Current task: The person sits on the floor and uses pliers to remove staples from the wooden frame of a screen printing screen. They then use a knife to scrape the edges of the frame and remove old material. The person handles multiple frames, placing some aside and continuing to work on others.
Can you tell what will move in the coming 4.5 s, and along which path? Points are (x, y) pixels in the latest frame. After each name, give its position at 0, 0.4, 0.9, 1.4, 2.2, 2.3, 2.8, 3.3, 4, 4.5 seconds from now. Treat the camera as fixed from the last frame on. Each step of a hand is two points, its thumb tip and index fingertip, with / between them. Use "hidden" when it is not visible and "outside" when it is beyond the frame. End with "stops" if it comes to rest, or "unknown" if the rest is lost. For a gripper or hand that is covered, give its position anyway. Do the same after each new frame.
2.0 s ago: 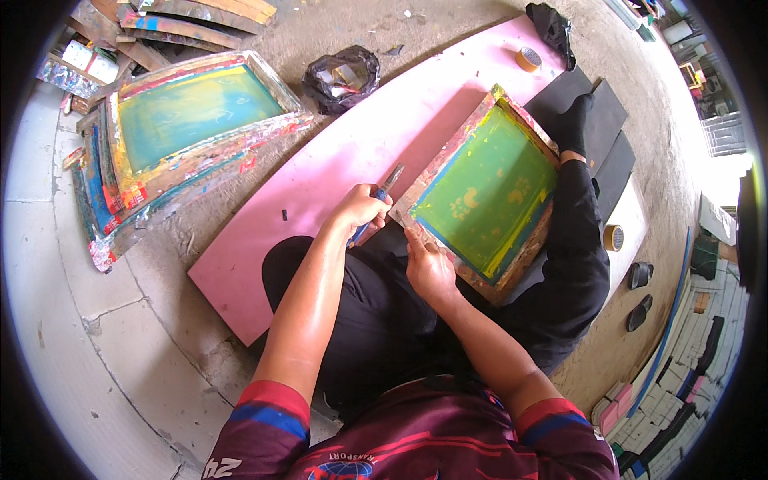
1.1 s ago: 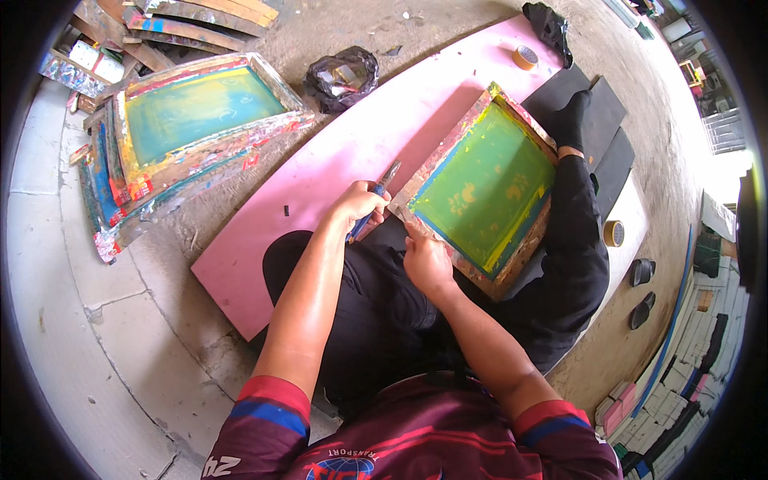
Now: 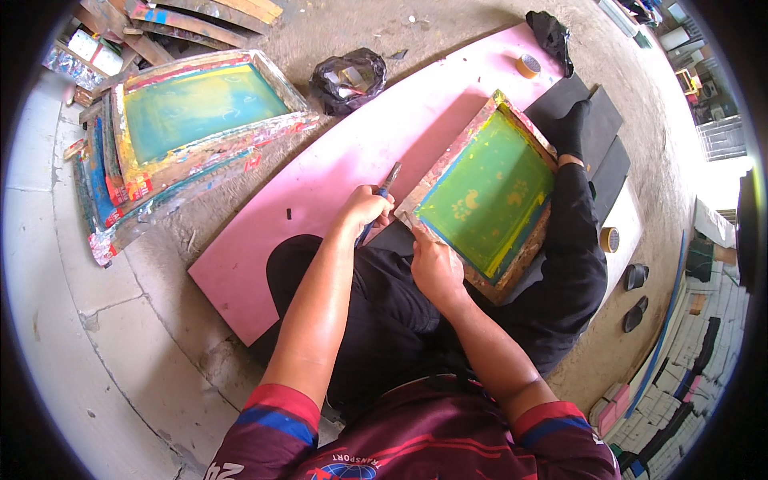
blue-handled pliers: (380, 198) (387, 198) (385, 198) (374, 200) (376, 199) (375, 201) (377, 200) (372, 200) (370, 199) (347, 188)
left hand: (385, 208)/(390, 203) (392, 208)/(393, 205) (389, 205)/(392, 206) (384, 205)/(386, 204) (385, 207)/(386, 205) (385, 208)/(386, 206) (384, 207)/(386, 205) (382, 208)/(382, 203) (379, 209)/(382, 202) (368, 178)/(360, 186)
right hand: (417, 244)/(416, 231) (418, 246)/(418, 233) (418, 249)/(418, 231) (413, 249)/(412, 231) (416, 247)/(417, 230) (415, 251)/(416, 234) (412, 244)/(413, 228) (410, 243)/(413, 225) (408, 231)/(407, 214) (418, 241)/(418, 217)

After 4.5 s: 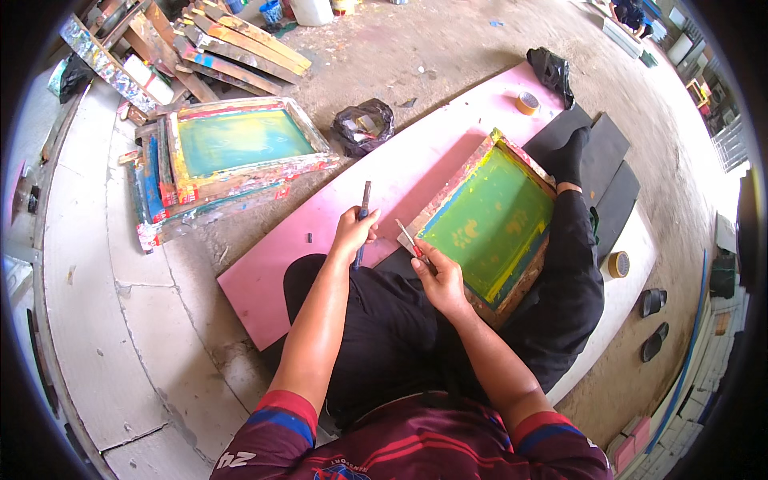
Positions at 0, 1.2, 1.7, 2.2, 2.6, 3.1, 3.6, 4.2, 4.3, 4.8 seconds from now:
blue-handled pliers: (362, 218) (404, 248) (487, 271) (514, 317) (495, 327) (475, 341) (473, 333) (467, 328) (467, 328) (471, 352)
small red-handled screwdriver: (416, 250) (408, 232) (412, 227) (432, 248) (438, 265) (428, 274) (426, 274) (423, 277) (422, 278) (421, 316)
left hand: (380, 210)/(374, 218) (408, 227)/(416, 230) (430, 216)/(429, 222) (437, 255)/(434, 247) (436, 275)/(446, 258) (415, 280)/(431, 265) (418, 277)/(425, 268) (414, 282)/(421, 271) (414, 282)/(419, 273) (412, 311)/(410, 305)
right hand: (416, 261)/(418, 241) (400, 264)/(413, 238) (493, 266)/(481, 246) (534, 315)/(493, 312) (488, 342)/(477, 319) (472, 357)/(449, 337) (464, 356)/(451, 337) (460, 352)/(454, 335) (460, 353)/(456, 336) (478, 366)/(473, 351)

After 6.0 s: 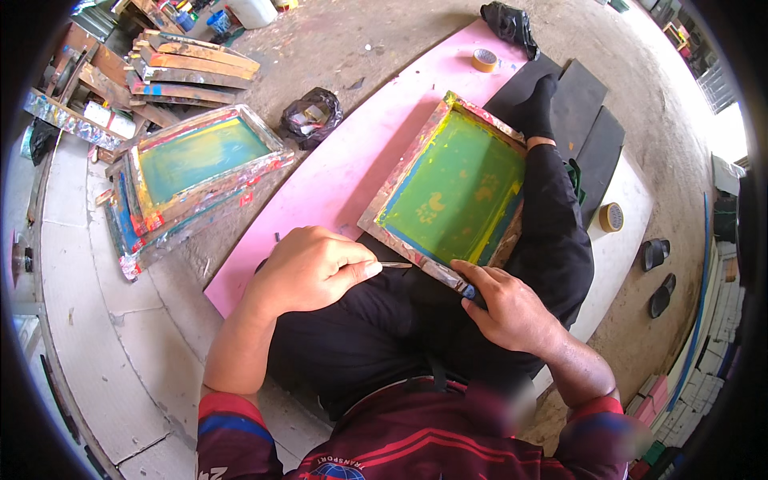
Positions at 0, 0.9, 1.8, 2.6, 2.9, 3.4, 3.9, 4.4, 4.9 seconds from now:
blue-handled pliers: (462, 286) (454, 306) (484, 295) (467, 292) (457, 308) (476, 282) (397, 279) (369, 258) (363, 261)
small red-handled screwdriver: (378, 264) (377, 289) (384, 252) (401, 265) (386, 287) (293, 249) (378, 266) (397, 245) (388, 248)
left hand: (374, 270)/(367, 266) (370, 294)/(347, 296) (381, 257)/(358, 267) (395, 269)/(378, 274) (382, 289)/(363, 290) (306, 249)/(305, 269) (372, 257)/(388, 263) (361, 241)/(356, 223) (365, 245)/(369, 237)
right hand: (467, 305)/(459, 263) (476, 319)/(472, 292) (488, 319)/(475, 280) (477, 313)/(464, 277) (473, 321)/(460, 295) (476, 301)/(476, 278) (389, 288)/(396, 266) (397, 260)/(401, 254) (381, 261)/(387, 256)

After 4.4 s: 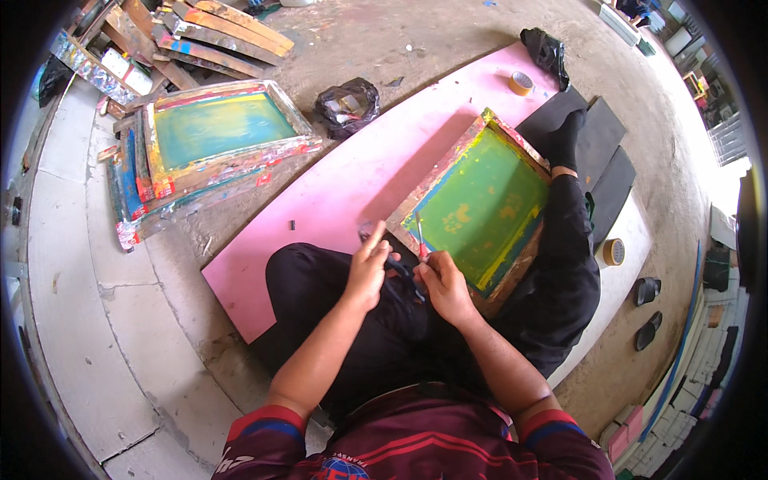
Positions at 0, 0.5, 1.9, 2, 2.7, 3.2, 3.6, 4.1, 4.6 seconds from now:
blue-handled pliers: (390, 260) (385, 263) (382, 228) stops
small red-handled screwdriver: (422, 251) (412, 253) (415, 244) (414, 244) (416, 246) (413, 246) (411, 245) (406, 239) (413, 246)
left hand: (386, 242)/(381, 222) (390, 247)/(393, 239) (380, 239)/(379, 220) (380, 240)/(380, 220) (375, 238)/(377, 218) (376, 237)/(378, 216) (375, 238)/(377, 218) (373, 237)/(377, 222) (376, 239)/(376, 215)
right hand: (421, 266)/(424, 260) (404, 265)/(408, 261) (414, 254)/(413, 239) (413, 254)/(413, 239) (412, 248)/(411, 235) (414, 254)/(414, 239) (410, 257)/(411, 243) (405, 248)/(405, 234) (415, 255)/(415, 240)

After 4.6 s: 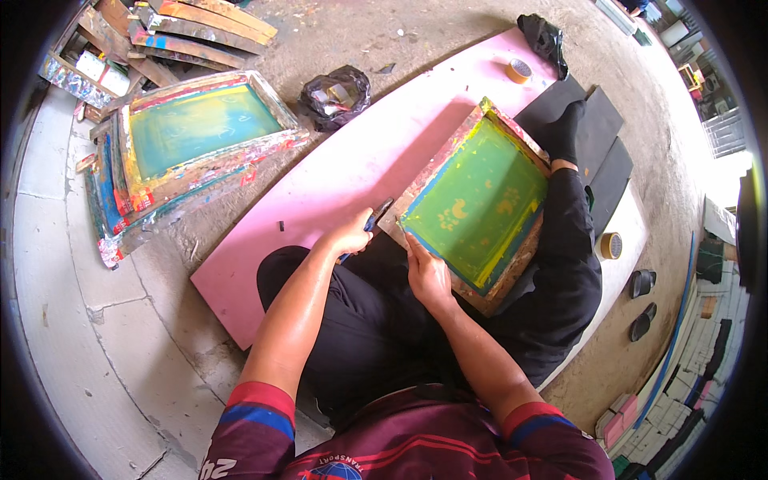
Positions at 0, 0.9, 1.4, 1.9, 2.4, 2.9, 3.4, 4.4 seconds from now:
small red-handled screwdriver: (409, 244) (409, 246) (407, 247) (412, 241) (412, 239) (408, 237) (420, 232) (412, 235)
left hand: (369, 235)/(369, 209) (371, 235)/(371, 211) (366, 233)/(370, 214) (366, 232)/(371, 220) (365, 233)/(371, 210) (367, 233)/(371, 221) (365, 233)/(370, 225) (368, 231)/(371, 207)

